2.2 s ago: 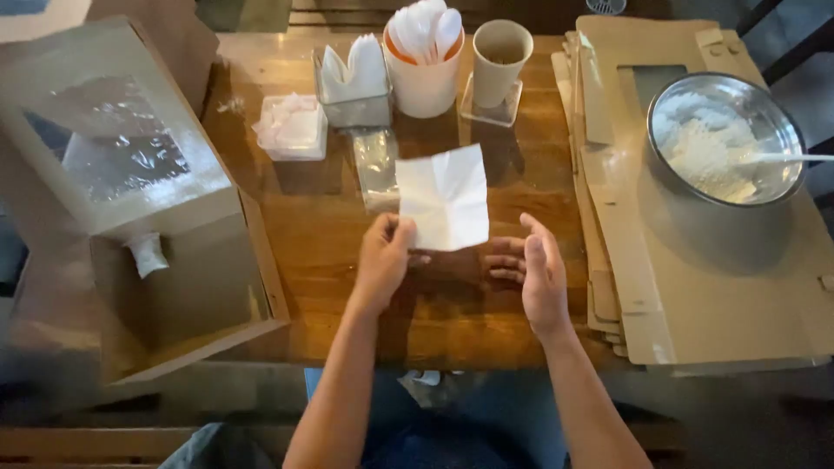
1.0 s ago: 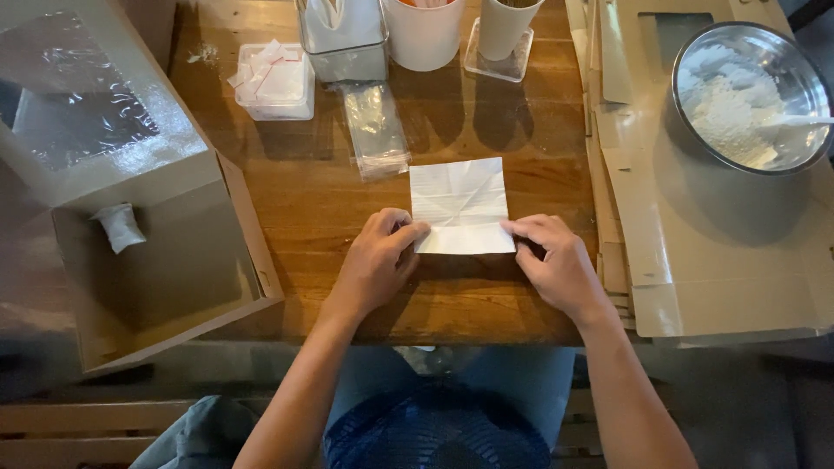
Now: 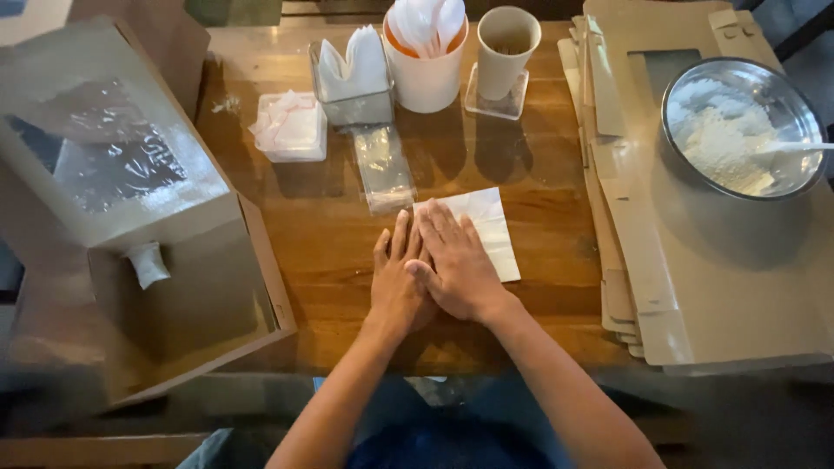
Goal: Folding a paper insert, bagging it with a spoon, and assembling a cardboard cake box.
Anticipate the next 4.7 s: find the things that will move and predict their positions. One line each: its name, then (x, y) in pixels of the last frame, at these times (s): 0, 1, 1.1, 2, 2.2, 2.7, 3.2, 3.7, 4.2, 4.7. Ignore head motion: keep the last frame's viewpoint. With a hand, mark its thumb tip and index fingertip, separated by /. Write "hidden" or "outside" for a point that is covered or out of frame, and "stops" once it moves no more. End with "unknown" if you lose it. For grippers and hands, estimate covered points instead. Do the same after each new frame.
white paper napkin: (469, 237) (466, 238) (464, 238) (493, 249) (498, 252) (494, 247) (495, 251) (491, 248) (492, 248) (490, 242)
left hand: (441, 273)/(435, 222) (503, 259)/(490, 219) (486, 256)/(469, 216) (490, 261)/(481, 221) (485, 261)/(473, 222) (517, 275)/(513, 233) (468, 285)/(464, 232) (483, 294)/(487, 253) (484, 299)/(483, 254) (472, 288)/(479, 258)
right hand: (402, 270)/(418, 216) (516, 242)/(528, 210) (518, 243)/(528, 210) (478, 258)/(493, 214) (518, 248)/(537, 211) (526, 248)/(538, 217) (528, 247)/(537, 214) (525, 266)/(518, 245) (507, 291)/(499, 274) (509, 274)/(506, 266)

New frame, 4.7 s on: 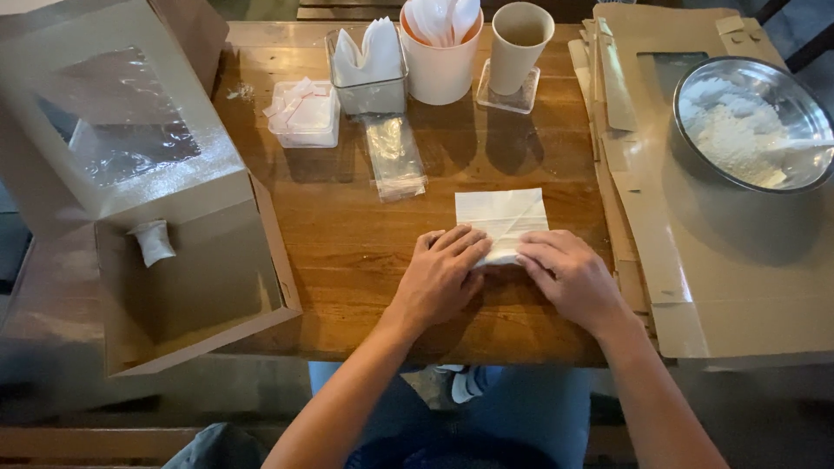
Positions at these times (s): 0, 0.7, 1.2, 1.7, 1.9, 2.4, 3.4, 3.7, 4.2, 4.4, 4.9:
left hand: (482, 275)/(490, 245) (480, 269)/(483, 253) (474, 269)/(476, 254) (469, 266)/(472, 250) (470, 256)/(468, 247) (460, 243)/(452, 241) (460, 250)/(464, 224) (462, 256)/(467, 230) (459, 252)/(465, 228) (457, 252)/(464, 228) (539, 285)/(538, 244)
right hand: (520, 261)/(517, 253) (543, 264)/(533, 253) (541, 262)/(537, 250) (544, 262)/(539, 245) (545, 258)/(542, 247) (539, 238)/(553, 244) (546, 236)/(549, 218) (494, 273)/(483, 248) (534, 278)/(525, 247) (553, 278)/(545, 244) (555, 279)/(545, 247)

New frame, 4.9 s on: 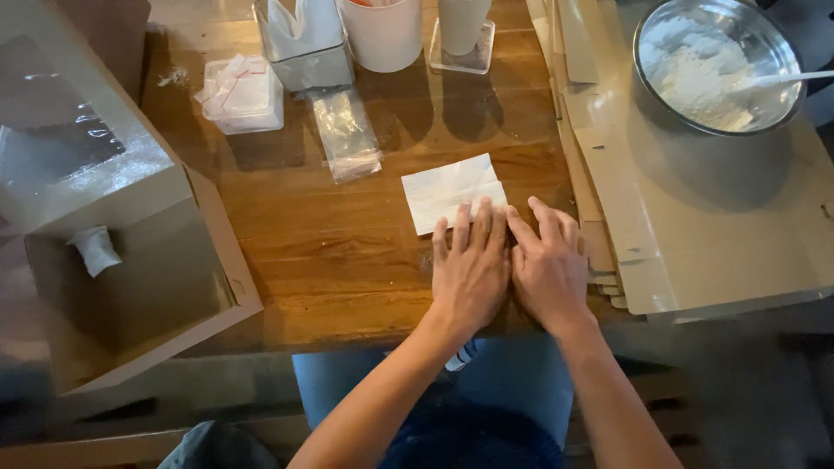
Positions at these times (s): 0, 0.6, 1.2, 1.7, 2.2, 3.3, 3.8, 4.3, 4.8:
left hand: (505, 255)/(501, 212) (443, 272)/(427, 231) (438, 280)/(427, 233) (436, 272)/(424, 232) (467, 270)/(468, 226) (456, 275)/(434, 230) (442, 279)/(435, 234) (444, 274)/(433, 233) (507, 260)/(500, 214)
right hand: (522, 247)/(510, 215) (522, 243)/(510, 216) (422, 270)/(421, 230) (476, 254)/(485, 218) (518, 246)/(506, 212) (526, 252)/(506, 214) (420, 270)/(433, 227) (498, 244)/(509, 214) (499, 244)/(507, 212)

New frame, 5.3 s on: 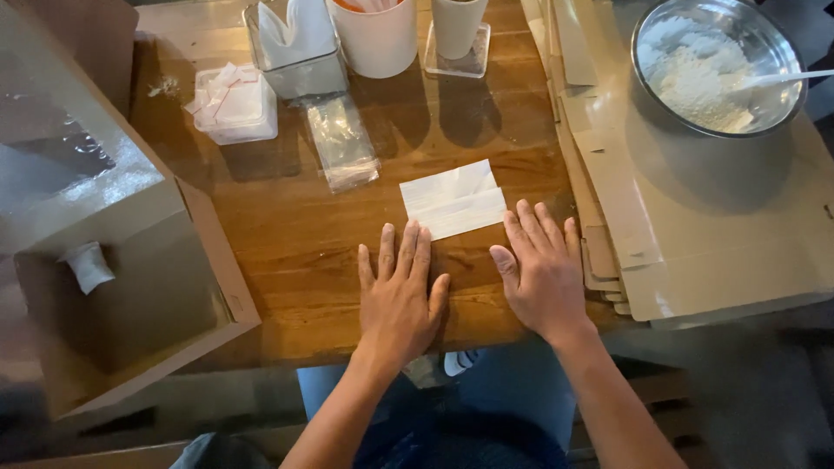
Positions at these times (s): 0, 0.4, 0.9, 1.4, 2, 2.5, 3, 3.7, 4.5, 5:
white paper napkin: (452, 201) (454, 200) (464, 197) (461, 199) (465, 209) (461, 212) (457, 216) (458, 218) (463, 215) (455, 218)
left hand: (447, 279)/(427, 234) (433, 247)/(424, 215) (441, 187)/(440, 170) (449, 191)/(440, 174) (446, 204)/(447, 195) (444, 224)/(445, 216) (442, 234)/(440, 225) (429, 247)/(430, 240) (462, 247)/(459, 198) (452, 260)/(411, 215)
right hand: (491, 250)/(504, 217) (448, 268)/(452, 230) (436, 269)/(447, 215) (436, 266)/(448, 216) (437, 266)/(451, 221) (477, 245)/(485, 237) (479, 242)/(489, 211) (435, 252)/(446, 212) (487, 224)/(491, 189) (480, 227)/(495, 189)

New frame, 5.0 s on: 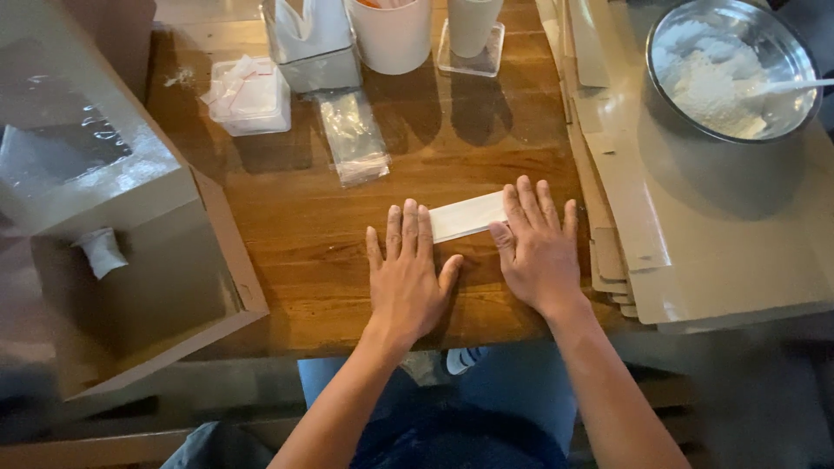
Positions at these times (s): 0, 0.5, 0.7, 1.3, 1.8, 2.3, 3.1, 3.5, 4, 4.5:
clear plastic bag: hidden hidden hidden (351, 124) (357, 137) (357, 138) (431, 197) (442, 196) (464, 204) (416, 221)
left hand: (462, 258)/(423, 212) (452, 264)/(424, 214) (456, 257)/(423, 214) (394, 162)/(367, 148) (351, 140)/(351, 138) (327, 102)/(341, 106) (392, 150)/(394, 152) (399, 170)/(398, 158) (470, 272)/(468, 264) (427, 203)/(449, 177)
right hand: (491, 226)/(507, 189) (444, 254)/(452, 208) (483, 236)/(499, 195) (490, 231)/(505, 195) (491, 228)/(506, 196) (497, 230)/(509, 193) (488, 228)/(504, 194) (560, 221)/(566, 184) (480, 229)/(478, 201) (438, 247)/(427, 244)

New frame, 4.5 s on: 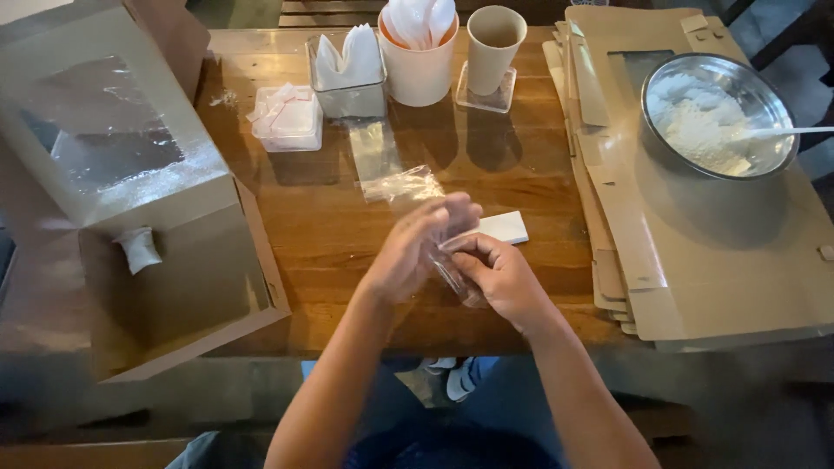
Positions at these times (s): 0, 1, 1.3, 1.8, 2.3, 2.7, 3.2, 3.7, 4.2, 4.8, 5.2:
clear plastic bag: (433, 228) (427, 145) (430, 148) (428, 147) (426, 141) (427, 141) (435, 166) (431, 161) (422, 158) (426, 174) (428, 170)
left hand: (444, 212)/(463, 191) (467, 168)/(467, 167) (466, 167)/(464, 175) (466, 168)/(464, 179) (466, 171)/(465, 175) (479, 172)/(481, 168) (431, 157)/(452, 138) (440, 166)/(454, 145) (442, 165)/(456, 157) (382, 141)/(405, 133) (358, 134)/(401, 121)
right hand: (453, 251)/(442, 248) (484, 181)/(486, 169) (481, 186)/(487, 156) (478, 186)/(493, 155) (478, 185)/(494, 189) (470, 189)/(479, 190) (455, 203)/(460, 202) (455, 191)/(467, 175) (464, 185)/(474, 185) stops

